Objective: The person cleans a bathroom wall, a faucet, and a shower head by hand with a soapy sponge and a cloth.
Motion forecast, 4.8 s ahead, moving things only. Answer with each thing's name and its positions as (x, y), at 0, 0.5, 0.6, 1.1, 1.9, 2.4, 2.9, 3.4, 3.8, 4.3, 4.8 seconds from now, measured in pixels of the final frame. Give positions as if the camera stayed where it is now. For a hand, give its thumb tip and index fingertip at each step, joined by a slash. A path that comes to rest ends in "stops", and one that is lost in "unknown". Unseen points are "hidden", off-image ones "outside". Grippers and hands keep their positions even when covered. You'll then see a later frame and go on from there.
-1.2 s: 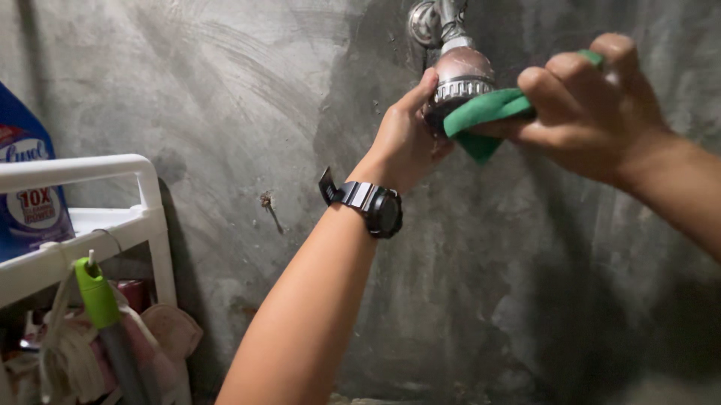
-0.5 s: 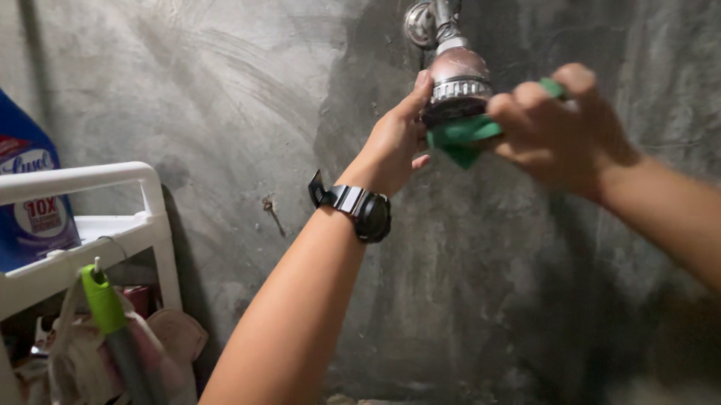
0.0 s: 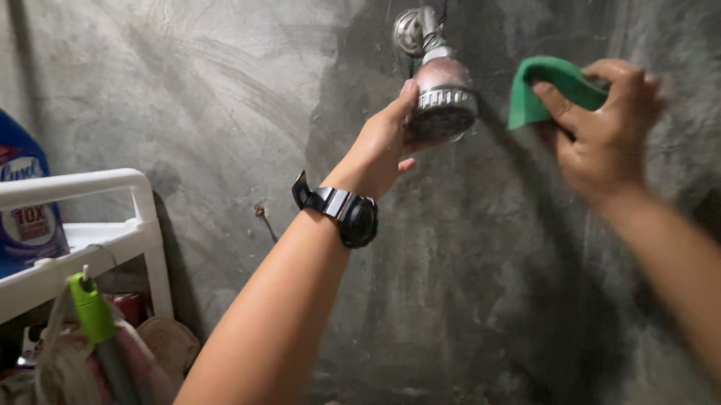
green scouring sponge: (548, 85) (476, 69) (472, 65) (440, 83) outside outside (448, 250) (425, 77) (422, 59) (469, 78) (442, 180)
left hand: (411, 80)/(433, 98) (415, 70)/(453, 95) (411, 73)/(450, 96) (399, 83)/(437, 97) (408, 232)/(407, 230) (443, 228)/(453, 227) (363, 198)/(365, 190) (392, 72)/(428, 80) (387, 81)/(428, 94) (417, 107)/(397, 75) (414, 108)/(395, 82)
right hand: (524, 124)/(529, 101) (477, 97)/(468, 99) (479, 76)/(467, 93) (444, 101)/(446, 78) outside outside (469, 270)/(464, 270) (439, 99)/(456, 89) (436, 88)/(433, 78) (466, 64)/(440, 77) (461, 128)/(430, 124)

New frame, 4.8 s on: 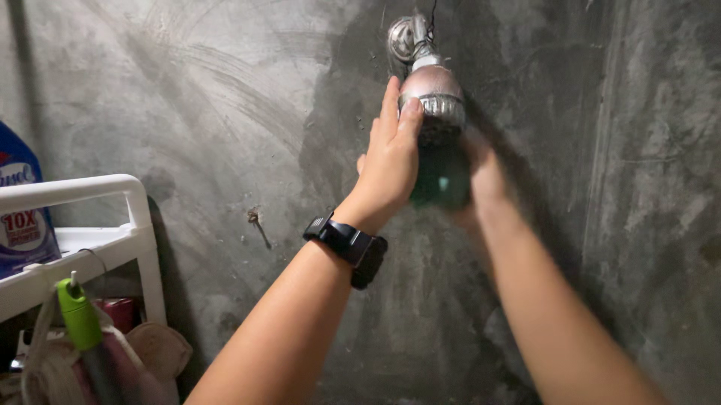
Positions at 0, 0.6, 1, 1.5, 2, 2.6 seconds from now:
green scouring sponge: (439, 178) (471, 73) (431, 67) (432, 62) (383, 92) (384, 89)
left hand: (413, 103)/(394, 80) (436, 174)/(402, 139) (414, 176)/(376, 122) (415, 180)/(363, 127) (411, 186)/(356, 132) (406, 184)/(367, 127)
right hand: (458, 126)/(428, 122) (470, 79)/(464, 83) (443, 100)/(440, 89) (446, 91)/(435, 76) (398, 123)/(389, 107) (410, 118)/(408, 97)

